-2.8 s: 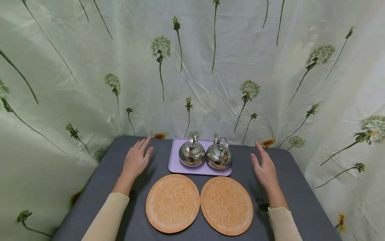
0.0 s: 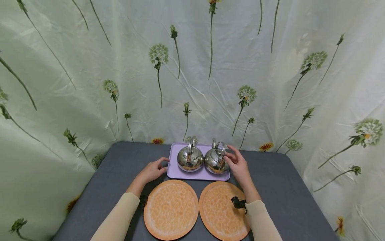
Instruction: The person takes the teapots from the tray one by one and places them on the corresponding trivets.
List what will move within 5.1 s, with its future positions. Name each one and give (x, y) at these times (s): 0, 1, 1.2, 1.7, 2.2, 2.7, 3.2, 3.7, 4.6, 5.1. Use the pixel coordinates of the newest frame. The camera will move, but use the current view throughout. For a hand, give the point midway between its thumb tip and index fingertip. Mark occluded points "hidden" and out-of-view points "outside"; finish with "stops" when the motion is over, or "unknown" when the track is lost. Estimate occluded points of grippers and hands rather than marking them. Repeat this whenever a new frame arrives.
stainless steel teapot: (216, 161) (216, 160) (216, 161) (216, 161) (216, 160) (216, 160) (218, 162) (218, 164) (216, 171) (215, 174)
right hand: (225, 152) (223, 152) (223, 152) (222, 152) (223, 152) (224, 151) (226, 152) (226, 154) (226, 161) (223, 164)

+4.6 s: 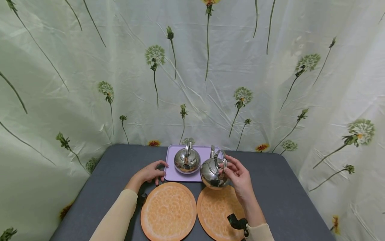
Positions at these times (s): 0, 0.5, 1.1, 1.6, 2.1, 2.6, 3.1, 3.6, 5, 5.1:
stainless steel teapot: (214, 173) (212, 176) (208, 182) (204, 186) (198, 190) (191, 196) (182, 201) (174, 205) (169, 207) (169, 207)
right hand: (224, 162) (221, 166) (216, 172) (212, 175) (205, 180) (195, 186) (186, 190) (177, 194) (167, 202) (166, 202)

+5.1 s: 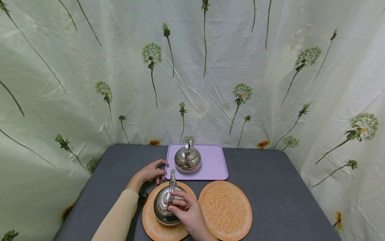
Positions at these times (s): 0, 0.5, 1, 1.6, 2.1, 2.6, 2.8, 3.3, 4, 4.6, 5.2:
right hand: (166, 201) (168, 200) (179, 191) (193, 173) (197, 162) (195, 157) (194, 155) (192, 153) (189, 151) (186, 151) (183, 151)

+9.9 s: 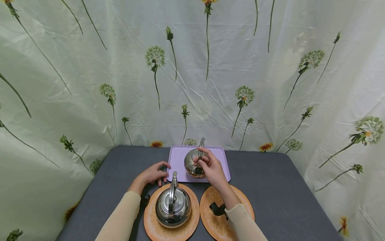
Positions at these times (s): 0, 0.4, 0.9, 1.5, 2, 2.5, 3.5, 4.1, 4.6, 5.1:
stainless steel teapot: (197, 163) (199, 164) (202, 167) (205, 171) (210, 174) (216, 177) (224, 186) (226, 194) (226, 201) (227, 205)
right hand: (196, 155) (199, 157) (202, 159) (207, 163) (212, 168) (218, 172) (229, 181) (233, 190) (232, 198) (232, 201)

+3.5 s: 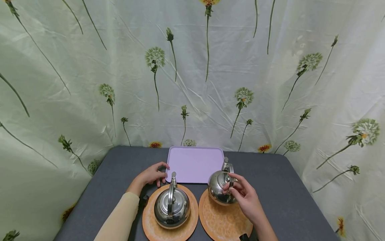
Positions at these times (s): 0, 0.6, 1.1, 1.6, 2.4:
stainless steel teapot: (223, 187) (226, 195) (225, 201) (226, 205) (226, 207)
right hand: (228, 182) (232, 191) (231, 198) (232, 202) (232, 206)

